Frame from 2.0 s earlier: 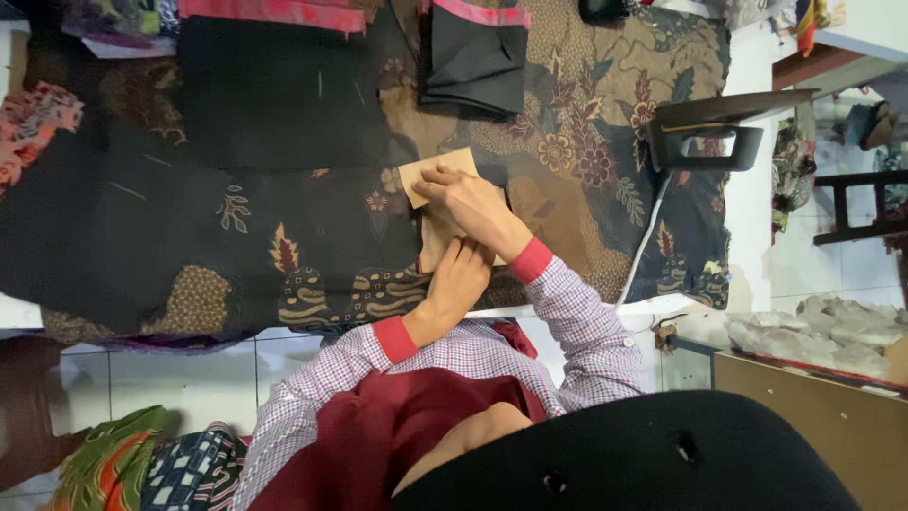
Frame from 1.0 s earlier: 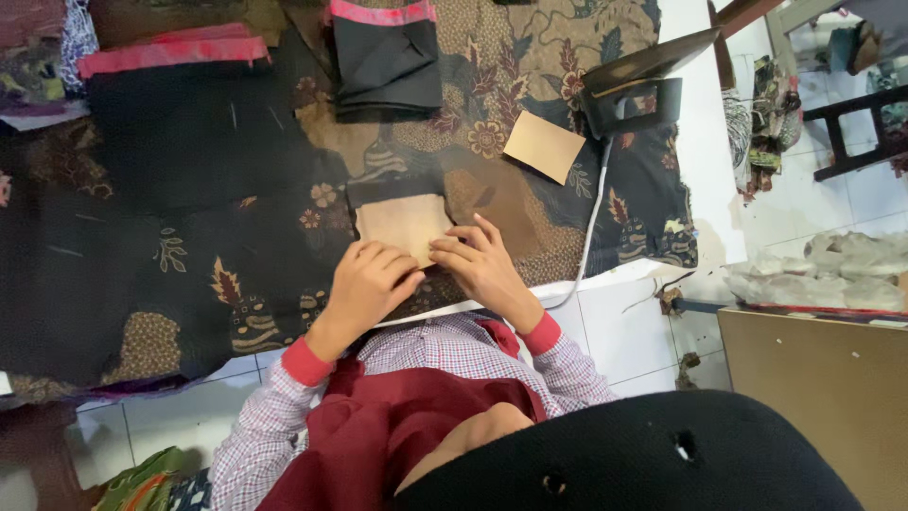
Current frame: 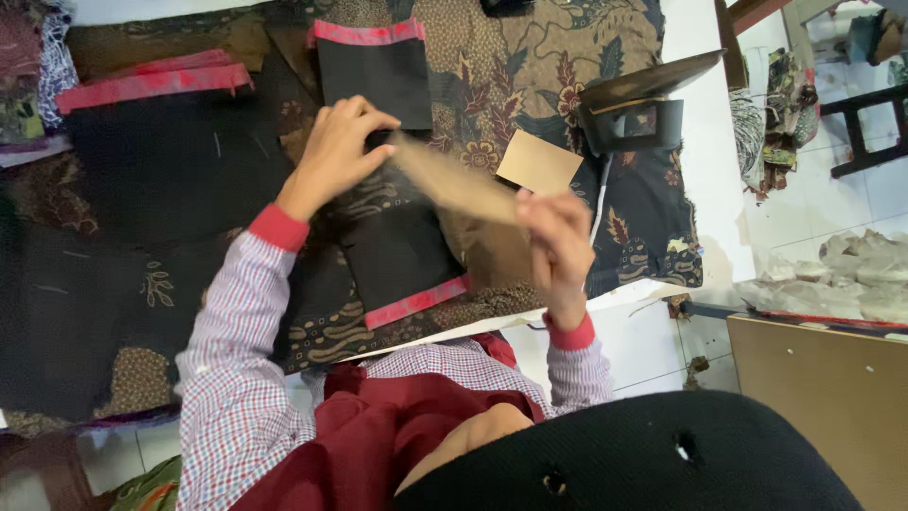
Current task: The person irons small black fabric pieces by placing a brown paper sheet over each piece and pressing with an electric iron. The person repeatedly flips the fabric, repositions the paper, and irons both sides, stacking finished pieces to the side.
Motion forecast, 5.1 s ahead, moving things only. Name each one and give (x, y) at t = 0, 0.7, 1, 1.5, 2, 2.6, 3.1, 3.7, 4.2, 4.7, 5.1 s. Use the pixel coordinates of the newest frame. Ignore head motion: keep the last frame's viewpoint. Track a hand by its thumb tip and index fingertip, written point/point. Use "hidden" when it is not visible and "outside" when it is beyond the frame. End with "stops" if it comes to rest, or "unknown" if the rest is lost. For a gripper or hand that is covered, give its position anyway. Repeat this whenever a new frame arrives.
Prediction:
large brown paper sheet: (457, 185) (503, 118) stops
electric iron: (638, 106) (638, 106) (638, 106) (638, 106) (638, 106) (638, 106) (638, 106) (638, 106) (629, 110) (484, 263) (543, 273)
black fabric piece with pink trim: (403, 261) (396, 267) (393, 267) (399, 243) (369, 80) (358, 92) (355, 109) stops
black fabric piece with pink trim: (191, 143) (191, 143) (191, 143) (191, 143) (191, 143) (191, 143) (189, 153) (184, 198) (427, 285) (420, 273) (417, 269)
left hand: (391, 151)/(393, 126) (354, 335)/(364, 320) (359, 329)/(369, 315) (353, 221)/(354, 215) (324, 43)/(322, 48) (318, 40)/(301, 54) (193, 101)/(180, 90) (227, 144)/(215, 142) (408, 231)/(400, 221) (398, 215)/(390, 210) (394, 228)/(389, 211)
right hand: (537, 229)/(521, 210) (464, 293)/(463, 280) (449, 311)/(448, 283) (459, 223)/(455, 216) (420, 29)/(422, 34) (407, 36)/(427, 23) (509, 195)/(518, 184) (612, 182)/(676, 163) (644, 117)/(662, 121) (461, 262)/(495, 250) (532, 260)/(552, 246)

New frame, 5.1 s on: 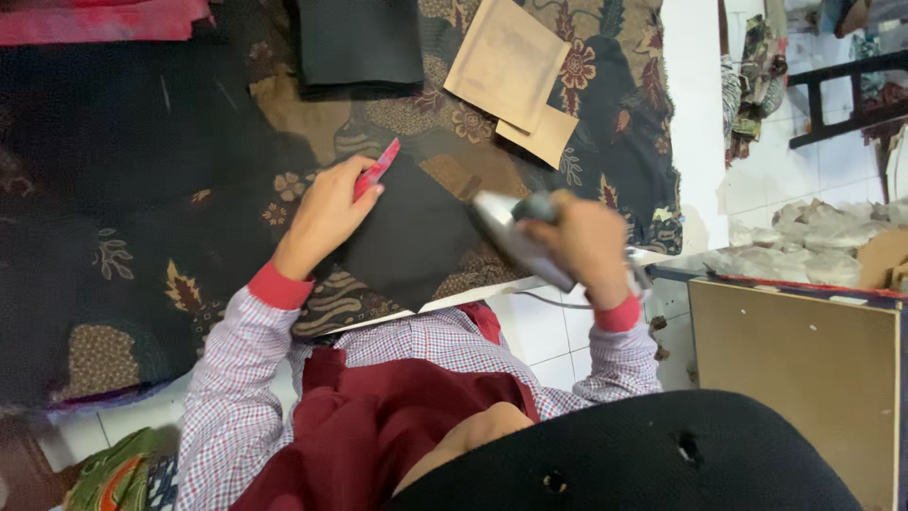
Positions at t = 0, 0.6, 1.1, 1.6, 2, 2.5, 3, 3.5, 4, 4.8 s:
large brown paper sheet: (506, 62) (506, 62) (506, 62) (425, 161) (389, 206) (389, 206) (389, 206) (392, 206) (406, 208) (406, 208)
electric iron: (539, 238) (658, 93) stops
black fabric piece with pink trim: (403, 231) (410, 160) (395, 195) stops
left hand: (377, 186)/(371, 166) (409, 178)/(418, 155) (414, 257)/(418, 246) (415, 277)/(396, 269) (373, 256)/(358, 185) (372, 260)/(359, 187) (373, 259)/(359, 188) (374, 260)/(360, 189) (392, 260)/(406, 210) (448, 252)/(479, 214)
right hand: (525, 224)/(546, 210) (635, 137)/(657, 136) (521, 129)/(518, 110) (490, 223)/(479, 206) (449, 263)/(434, 244) (442, 251)/(437, 229) (439, 251)/(434, 220) (439, 251)/(434, 219) (441, 252)/(439, 219) (459, 255)/(476, 238)

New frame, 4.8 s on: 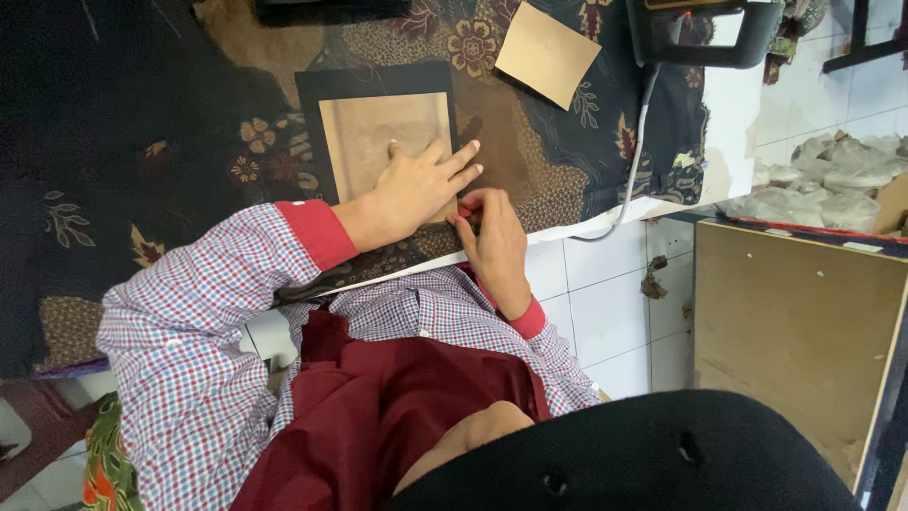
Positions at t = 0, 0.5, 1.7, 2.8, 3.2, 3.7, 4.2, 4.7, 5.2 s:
electric iron: (707, 23) (707, 23) (712, 19) (519, 226) (493, 233) (481, 189) (465, 154) (506, 216) (691, 17)
left hand: (441, 209)/(476, 165) (433, 202)/(464, 168) (427, 205)/(452, 174) (430, 218)/(449, 181) (433, 204)/(451, 176) (410, 198)/(419, 152) (406, 205)/(423, 146) (410, 185)/(447, 135) (405, 201)/(442, 141)
right hand: (452, 215)/(472, 196) (452, 218)/(471, 195) (723, 30)/(742, 15) (531, 204)/(550, 210) (497, 217)/(525, 222) (486, 170)/(518, 177) (467, 128)/(505, 134) (507, 195)/(538, 190) (668, 54)/(684, 43)

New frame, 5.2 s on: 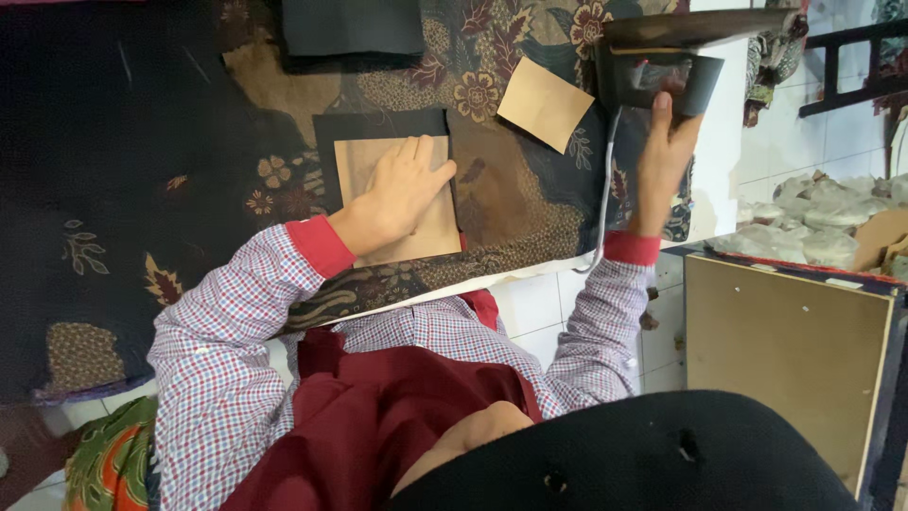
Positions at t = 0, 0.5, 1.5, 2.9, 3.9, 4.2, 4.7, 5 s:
small brown cardboard square: (545, 104) (554, 81) (438, 126) (511, 36) stops
left hand: (411, 224)/(447, 168) (410, 222)/(446, 165) (408, 232)/(424, 129) (396, 231)/(394, 193) (338, 245)/(334, 218) (352, 253)/(346, 216) (356, 247)/(354, 203) (356, 247)/(353, 204)
right hand: (649, 93)/(663, 83) (535, 121)/(547, 78) (463, 148)/(434, 124) (633, 208)/(670, 189) (395, 251)/(371, 182) (395, 251)/(370, 183) (528, 149)/(563, 124) (636, 75)/(693, 60)

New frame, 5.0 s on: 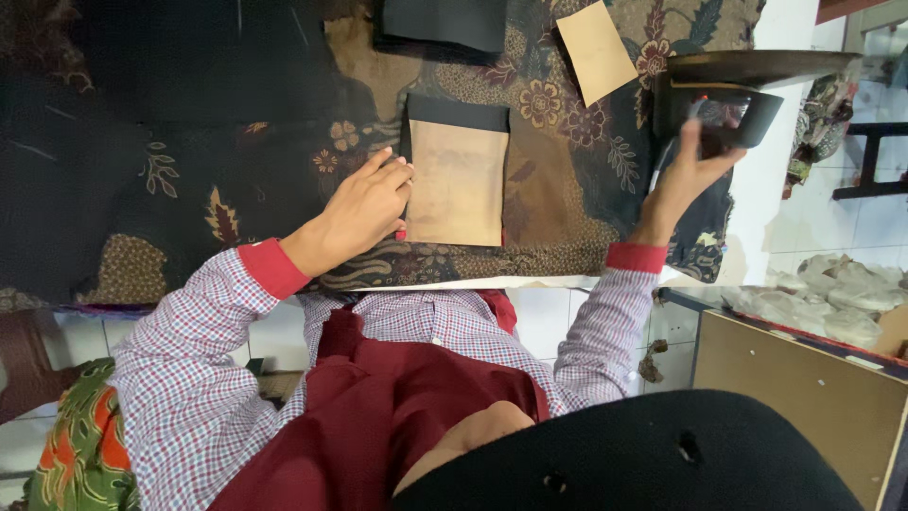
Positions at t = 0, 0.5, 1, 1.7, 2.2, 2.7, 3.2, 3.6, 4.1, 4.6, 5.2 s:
small brown cardboard square: (596, 53) (596, 53) (596, 53) (596, 53) (596, 53) (596, 53) (596, 53) (596, 53) (604, 54) (380, 180) (416, 139)
electric iron: (729, 98) (531, 231) (462, 270) (442, 250) (445, 228) (446, 185) (470, 180) (734, 105) (725, 118) stops
left hand: (398, 228)/(407, 186) (402, 222)/(408, 185) (400, 198)/(409, 184) (421, 139)/(421, 144) (416, 123)/(422, 125) (426, 91)/(435, 74) (422, 234)/(420, 206) (439, 231)/(431, 197) (457, 217)/(458, 205) (470, 229)/(473, 219) (465, 221)/(467, 210)
right hand: (691, 123)/(746, 119) (543, 228)/(546, 209) (443, 289)/(474, 272) (433, 238)/(464, 235) (432, 215)/(462, 215) (432, 161)/(464, 161) (470, 154)/(505, 147) (724, 127)/(749, 122) (573, 76)/(616, 31) (401, 204)/(365, 195) (429, 158)/(400, 148)

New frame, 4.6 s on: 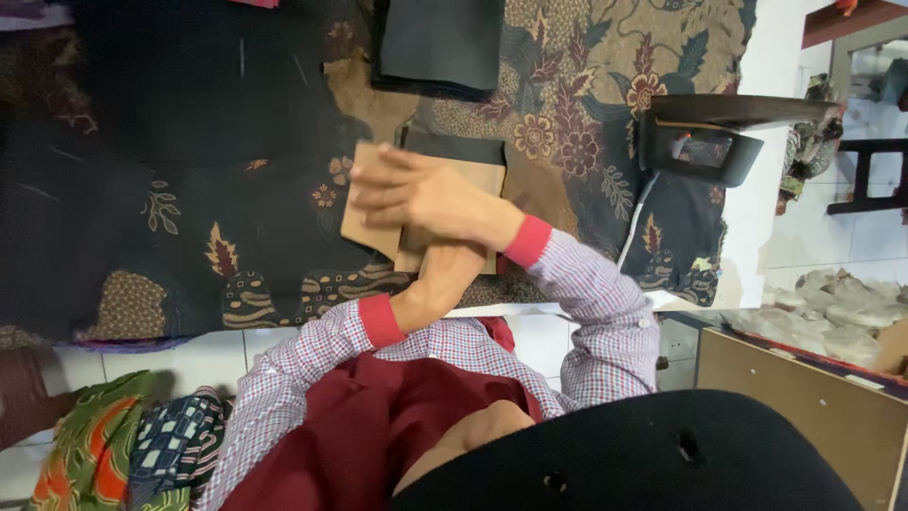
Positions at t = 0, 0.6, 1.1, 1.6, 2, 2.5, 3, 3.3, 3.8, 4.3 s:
small brown cardboard square: (383, 203) (418, 164) (509, 94) (591, 119) stops
electric iron: (711, 136) (711, 136) (711, 136) (711, 136) (711, 136) (711, 136) (711, 136) (711, 136) (711, 136) (612, 176)
black fabric piece with pink trim: (451, 203) (451, 203) (451, 203) (451, 203) (472, 199) (475, 197) (470, 204) (473, 205) (468, 206) (464, 206)
left hand: (472, 248)/(474, 238) (467, 240)/(468, 229) (464, 206)/(463, 201) (476, 208)/(491, 193) (481, 210)/(507, 188) (479, 212)/(506, 189) (486, 208)/(506, 186) (491, 207)/(506, 186) (488, 210)/(508, 189) (486, 213)/(503, 193)
right hand: (404, 225)/(370, 217) (430, 181)/(403, 173) (530, 148)/(520, 94) (516, 167)/(523, 160) (508, 157)/(517, 138) (518, 158)/(524, 149) (517, 179)/(525, 153) (516, 185)/(522, 166) (644, 185)/(680, 192) (610, 170)/(637, 174)

